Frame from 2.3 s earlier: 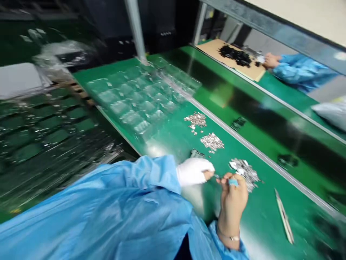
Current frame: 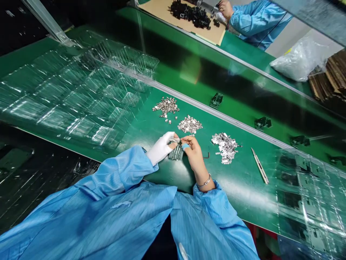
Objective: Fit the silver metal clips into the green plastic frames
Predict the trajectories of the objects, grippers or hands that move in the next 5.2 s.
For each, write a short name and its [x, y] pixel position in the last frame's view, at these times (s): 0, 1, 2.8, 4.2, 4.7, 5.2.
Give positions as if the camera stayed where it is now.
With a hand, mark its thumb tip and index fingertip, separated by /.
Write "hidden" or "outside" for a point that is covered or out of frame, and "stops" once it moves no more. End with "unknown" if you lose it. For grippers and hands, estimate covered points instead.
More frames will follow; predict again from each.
green plastic frame: [176, 152] [177, 76] [181, 81] stops
green plastic frame: hidden hidden outside [176, 157] stops
left hand: [176, 143]/[177, 138] [180, 81]/[175, 72] outside [174, 113]/[173, 114] [173, 111]/[174, 113] [176, 112]/[176, 114]
right hand: [186, 145]/[185, 140] [189, 157]/[191, 141] [195, 149]/[193, 146] [191, 154]/[189, 144] stops

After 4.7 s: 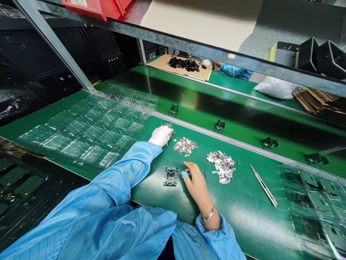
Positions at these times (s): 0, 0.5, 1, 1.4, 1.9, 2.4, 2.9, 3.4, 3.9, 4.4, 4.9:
small silver metal clip: hidden hidden [174, 170] [172, 173] [184, 169] [174, 170] hidden hidden hidden hidden hidden
left hand: [169, 134]/[170, 135] [171, 135]/[172, 137] [176, 168]/[173, 170] [171, 178]/[169, 180] [169, 184]/[170, 164] [170, 181]/[173, 169] [169, 181]/[175, 171] [171, 172]/[176, 168] [173, 176]/[176, 166] [170, 173]/[173, 172] [164, 165]/[167, 161]
right hand: [186, 174]/[182, 163] [186, 174]/[183, 163] [178, 176]/[171, 174] [175, 184]/[170, 183] [186, 171]/[185, 171] [177, 177]/[174, 175] [179, 175]/[175, 174] [179, 176]/[175, 175] [181, 178]/[176, 170] [178, 177]/[172, 171] [193, 156]/[189, 156]

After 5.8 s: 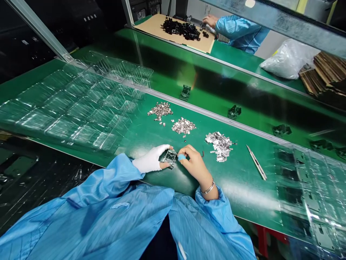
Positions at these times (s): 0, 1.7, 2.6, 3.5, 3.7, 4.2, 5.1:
green plastic frame: [169, 157] [172, 158] [172, 155] [175, 155] [177, 150] [179, 159] [179, 159]
left hand: [170, 163]/[173, 147] [170, 160]/[174, 149] [168, 161]/[172, 146] [173, 166]/[174, 147] [173, 161]/[174, 140] [175, 164]/[177, 145] [183, 148]/[178, 151]
right hand: [183, 158]/[179, 157] [185, 158]/[182, 154] [188, 160]/[181, 156] [186, 155]/[183, 155] [178, 161]/[176, 158] [209, 143]/[205, 140] [188, 151]/[185, 149]

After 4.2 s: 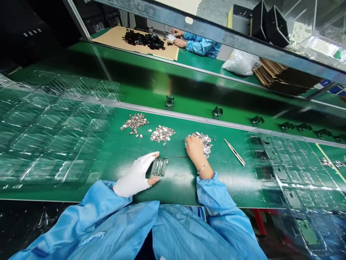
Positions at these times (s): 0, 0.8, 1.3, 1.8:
left hand: [158, 174]/[158, 155] [163, 156]/[158, 161] [157, 160]/[162, 157] [159, 157]/[161, 158]
right hand: [190, 144]/[185, 143] [168, 158]/[165, 156] [165, 161]/[161, 161] [166, 163]/[162, 160]

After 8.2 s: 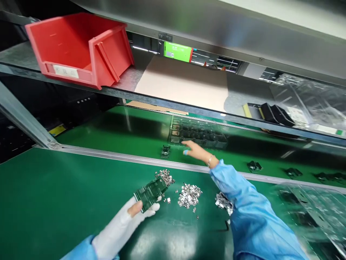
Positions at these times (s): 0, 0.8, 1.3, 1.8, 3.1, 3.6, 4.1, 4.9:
green plastic frame: [151, 194] outside outside outside outside outside outside [196, 253]
small silver metal clip: hidden hidden hidden hidden [175, 206] [193, 240] [194, 243] [202, 231]
left hand: [147, 201]/[156, 194] [162, 204]/[160, 208] [162, 199]/[162, 201] [155, 195]/[155, 194] [176, 211]/[174, 208] [199, 235]/[192, 246] [197, 237]/[192, 251] outside/[197, 232]
right hand: [186, 155]/[182, 146] outside/[185, 246] [206, 229]/[198, 217] [208, 227]/[200, 218] [210, 225]/[206, 212] [202, 247]/[195, 245] [200, 253]/[194, 252] [209, 234]/[206, 235]

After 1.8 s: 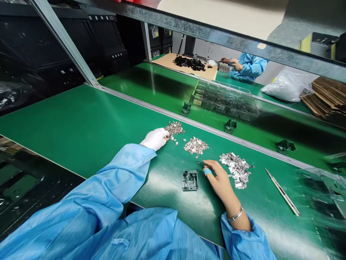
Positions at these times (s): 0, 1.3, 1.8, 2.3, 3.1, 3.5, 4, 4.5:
green plastic frame: [190, 181] [190, 181] [190, 181] [190, 181] [191, 177] [191, 171] [190, 175] [190, 174]
small silver metal clip: hidden [181, 144] [190, 168] [191, 170] [200, 168] [197, 171] hidden hidden
left hand: [167, 138]/[168, 139] [181, 146]/[179, 146] [196, 164]/[189, 172] [195, 166]/[188, 175] [192, 184]/[196, 169] [189, 176]/[194, 166] [189, 181]/[194, 171] [189, 174]/[196, 167]
right hand: [207, 170]/[202, 163] [209, 167]/[208, 156] [197, 176]/[190, 171] [194, 178]/[189, 174] [206, 172]/[204, 171] [201, 179]/[198, 176] [200, 181]/[195, 176] [198, 178]/[195, 174]

